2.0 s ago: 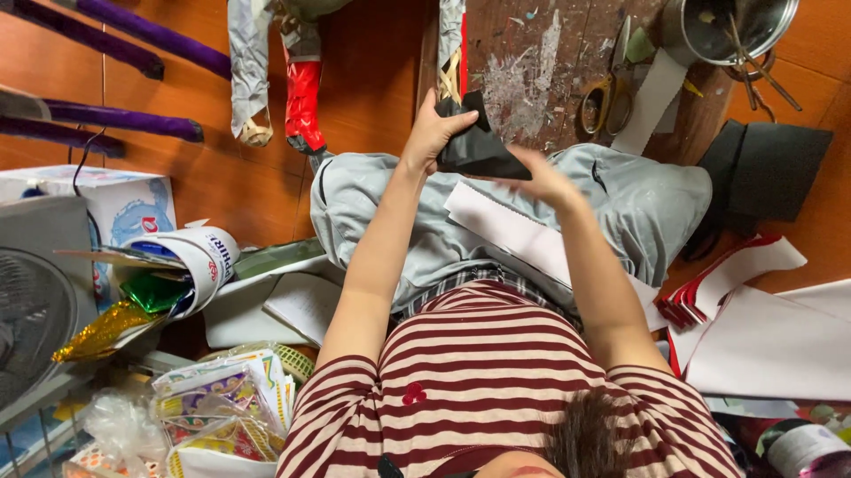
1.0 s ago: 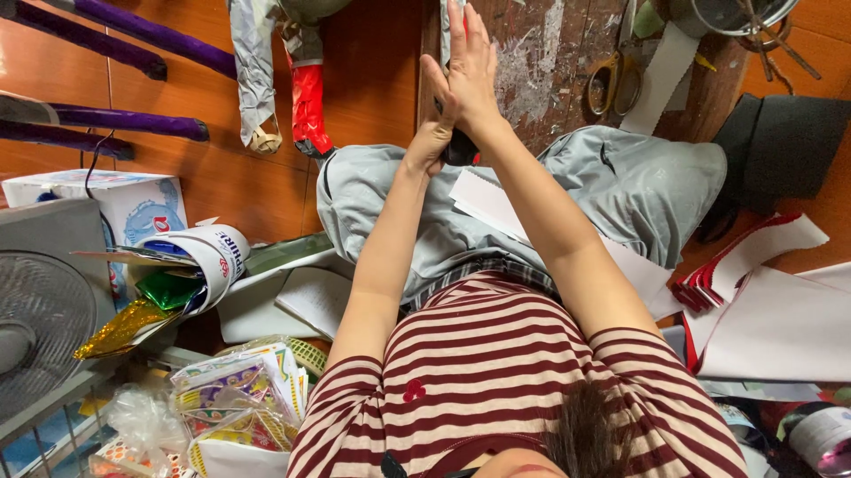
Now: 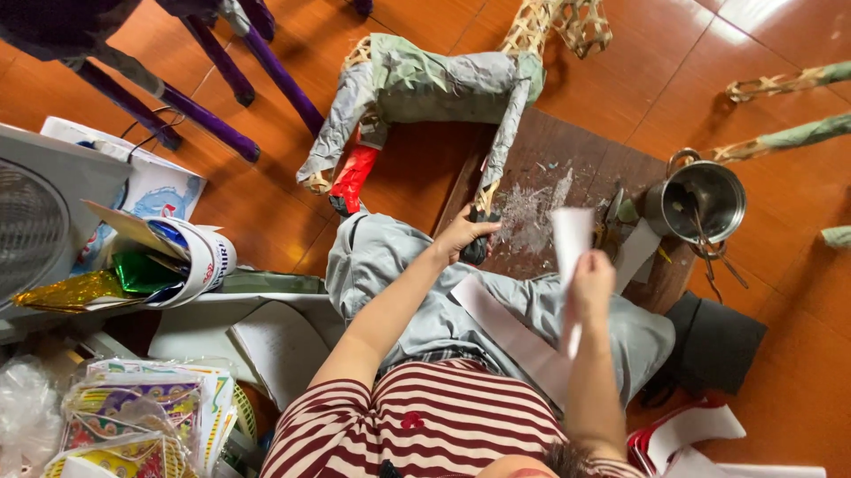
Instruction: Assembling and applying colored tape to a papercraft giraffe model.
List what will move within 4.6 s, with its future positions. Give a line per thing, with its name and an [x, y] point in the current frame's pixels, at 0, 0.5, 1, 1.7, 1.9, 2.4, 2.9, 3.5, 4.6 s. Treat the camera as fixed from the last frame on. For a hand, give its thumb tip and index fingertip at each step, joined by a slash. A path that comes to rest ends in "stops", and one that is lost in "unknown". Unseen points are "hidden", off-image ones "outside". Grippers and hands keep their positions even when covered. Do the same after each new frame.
papercraft giraffe model: [436, 82] [457, 80] [453, 110] [507, 181] [507, 181] [507, 181] [505, 183] [509, 181] [502, 171]
black paper piece: [476, 244] [466, 246] [469, 255] [485, 259] [485, 259] [485, 259] [490, 261] [488, 269] hidden
red paper strip with white back: [572, 252] [667, 220] [628, 221] [559, 224] [546, 221] [572, 229] [574, 226] [577, 238] [544, 195]
left hand: [499, 225]/[489, 212] [490, 224]/[484, 217] [492, 222]/[488, 217] [469, 220]/[473, 230] [469, 222]/[472, 229] [463, 235]/[465, 241] [492, 237]/[484, 226] [498, 237]/[496, 234] [533, 230]/[526, 188]
right hand: [583, 257]/[575, 259] [692, 185]/[700, 181] unknown

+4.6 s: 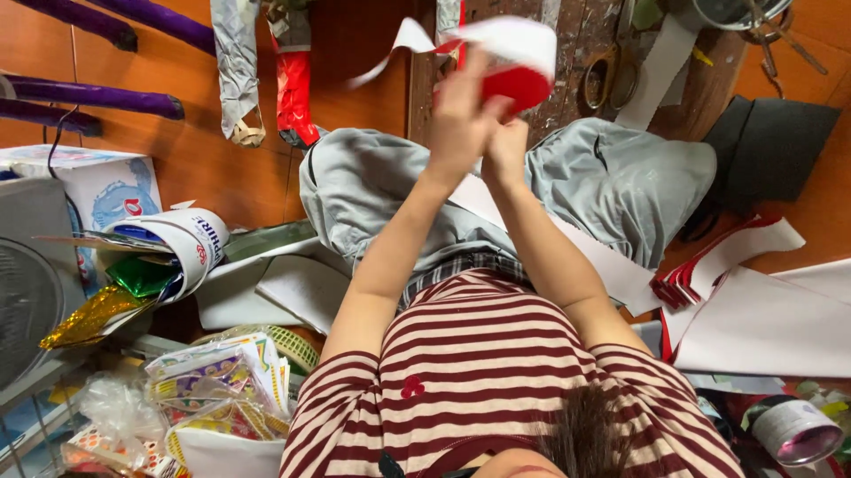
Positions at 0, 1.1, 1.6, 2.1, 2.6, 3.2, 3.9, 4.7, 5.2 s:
papercraft giraffe model: [448, 20] [456, 29] [451, 23] outside outside outside outside outside outside
black paper piece: hidden [454, 171] [447, 172] [443, 172] [439, 172] [450, 177] [444, 188] [441, 184] [435, 190]
red paper strip with white back: [505, 60] [543, 104] [447, 117] [470, 81] [477, 75] [447, 100] [484, 52] [444, 91] [444, 92]
left hand: [506, 109]/[480, 51] [465, 127]/[455, 99] [420, 97]/[355, 58] [522, 83]/[537, 13] [463, 99]/[427, 58] [476, 129]/[431, 53] [471, 53]/[442, 12] [476, 100]/[434, 22] outside
right hand: [493, 108]/[483, 105] [438, 90]/[442, 83] [438, 82]/[434, 89] [494, 94]/[485, 77] [486, 90]/[477, 110] [451, 47]/[439, 56] [485, 55]/[478, 54] [440, 14]/[431, 34] [443, 86]/[433, 72]

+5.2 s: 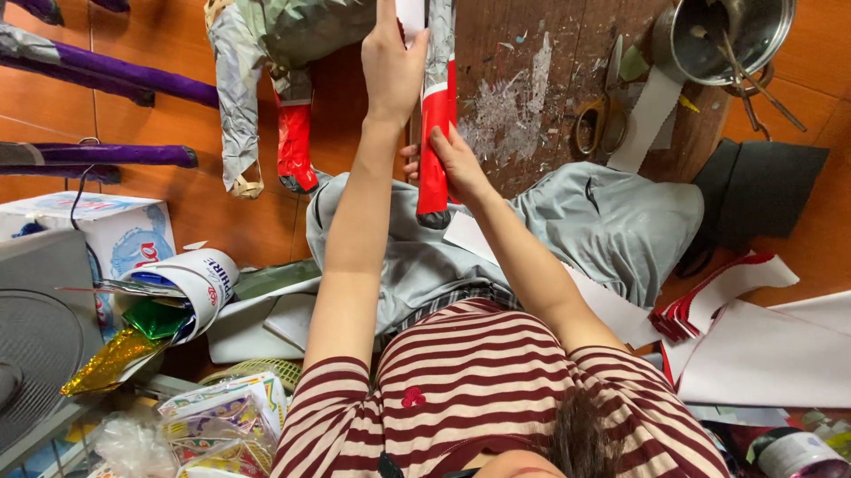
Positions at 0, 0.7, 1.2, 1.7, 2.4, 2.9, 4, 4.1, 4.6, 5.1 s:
papercraft giraffe model: [326, 27] [342, 13] outside outside [355, 18] [335, 18] [340, 1] [338, 1] outside outside
red paper strip with white back: [435, 133] [444, 103] [440, 127] [444, 147] [443, 160] [442, 143] [441, 124] [442, 124] [431, 119] [431, 119]
left hand: [425, 29]/outside [446, 82]/[420, 52] [463, 116]/[427, 43] [440, 53]/[422, 4] [442, 53]/[445, 29] [420, 49]/[425, 21] [435, 80]/[443, 19] [435, 78]/[450, 25] [440, 94]/[408, 46] [443, 95]/[406, 51]
right hand: [434, 127]/[426, 117] [467, 80]/[461, 94] [438, 18]/[424, 39] [521, 45]/[534, 27] [753, 81]/[755, 84] [599, 135]/[596, 113] [678, 79]/[671, 71] [582, 74]/[569, 77] [456, 29]/[452, 42] [451, 35]/[443, 47]

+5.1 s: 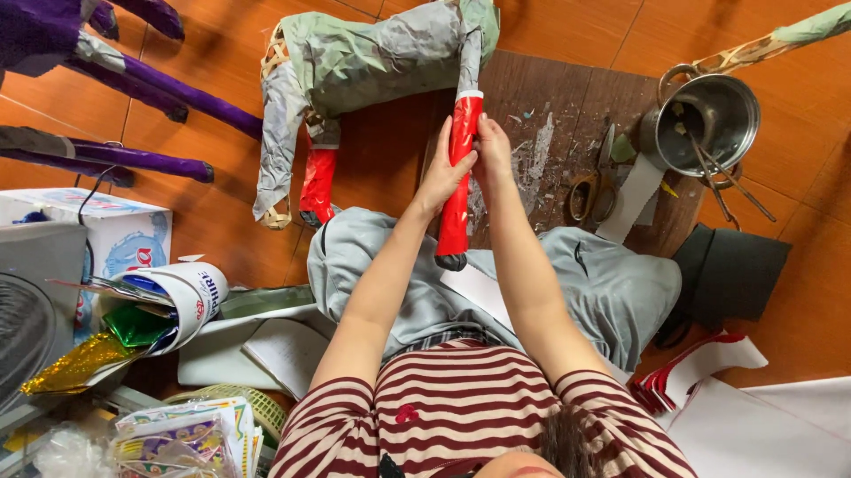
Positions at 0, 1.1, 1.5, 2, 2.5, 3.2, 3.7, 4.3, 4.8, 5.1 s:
papercraft giraffe model: [383, 60] [342, 64] [356, 72] [346, 61] [355, 74] [488, 93] [480, 117] [388, 163] stops
black paper piece: [451, 262] [451, 239] [458, 247] [454, 248] [457, 251] [679, 169] [703, 146] stops
red paper strip with white back: [459, 173] [444, 166] [451, 178] [447, 179] [448, 174] [653, 106] [670, 105] stops
white notebook with blue edge: [283, 355] [283, 355] [283, 355] [283, 355] [283, 355] [283, 355] [283, 355] [283, 355] [283, 355] [320, 374]
left hand: [475, 153]/[447, 116] [455, 137]/[421, 104] [464, 143]/[431, 111] [463, 146]/[429, 106] [328, 212]/[336, 201] [444, 180]/[442, 160] [471, 179]/[467, 169] [441, 199]/[430, 182] [301, 376]/[302, 375] [327, 366]/[305, 370]
right hand: [481, 112]/[473, 120] [461, 80]/[457, 90] [455, 96]/[443, 108] [445, 71]/[436, 88] [481, 129]/[445, 142] [715, 143]/[684, 132] [512, 172]/[519, 149] [536, 166]/[530, 157] [539, 209]/[543, 213] [516, 213]/[516, 209]

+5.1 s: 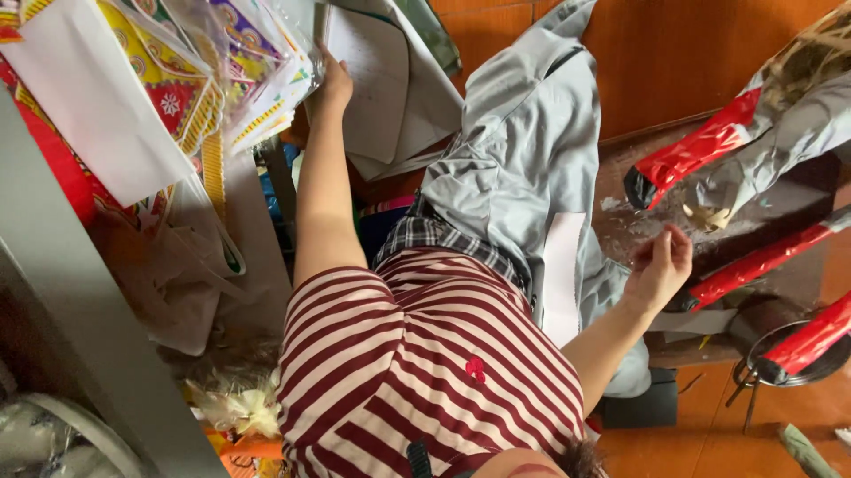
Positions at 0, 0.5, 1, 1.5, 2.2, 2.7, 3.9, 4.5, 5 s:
white notebook with blue edge: [362, 82] [389, 96] [520, 125] [527, 125] [503, 143] [512, 139] [544, 147] [526, 148] [536, 165]
left hand: [341, 59]/[317, 29] [348, 75]/[342, 51] [487, 136]/[484, 104] [472, 97]/[480, 35] [477, 117]/[465, 120] [482, 109]/[480, 110] [491, 106]/[494, 90] [484, 120]/[489, 109] [516, 105]/[522, 42]
right hand: [667, 230]/[670, 227] [603, 214]/[604, 212] [576, 174]/[611, 140] [509, 172]/[538, 129] [530, 168]/[577, 134] [520, 167]/[547, 139] [580, 128]/[596, 98] [535, 147]/[563, 124] [570, 122]/[605, 76]

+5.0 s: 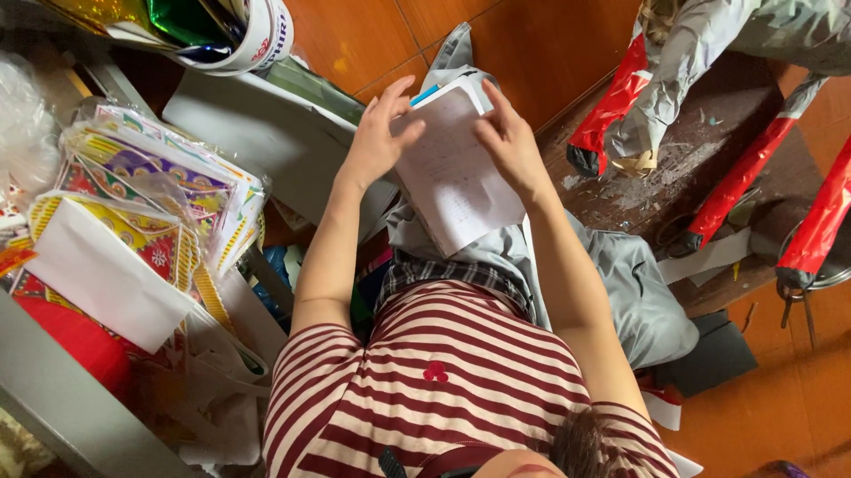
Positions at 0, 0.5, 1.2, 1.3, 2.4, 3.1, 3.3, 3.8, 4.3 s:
papercraft giraffe model: [731, 27] [731, 27] [731, 27] [731, 27] [731, 27] [731, 27] [731, 27] [839, 112] [829, 114]
white notebook with blue edge: [455, 166] [452, 151] [309, 139] [316, 156] [367, 186] stops
loose notebook page: hidden hidden [593, 249] [604, 235] [613, 223] [628, 176] [628, 179] [604, 183] [617, 175]
loose notebook page: hidden hidden hidden hidden [740, 242] [775, 246] stops
left hand: [424, 127]/[407, 79] [399, 128]/[404, 130] [259, 124]/[251, 116] [269, 129]/[261, 109] [581, 207]/[592, 203] [697, 115]/[641, 119] [702, 118]/[642, 118] [691, 110]/[632, 121] [643, 144]/[638, 120]
right hand: [471, 124]/[485, 80] [428, 192]/[417, 161] [665, 253]/[664, 244] [665, 253]/[664, 243] [702, 231]/[734, 212] [706, 118]/[706, 126] [712, 113]/[721, 121] [686, 126]/[710, 119] [682, 126]/[684, 118]

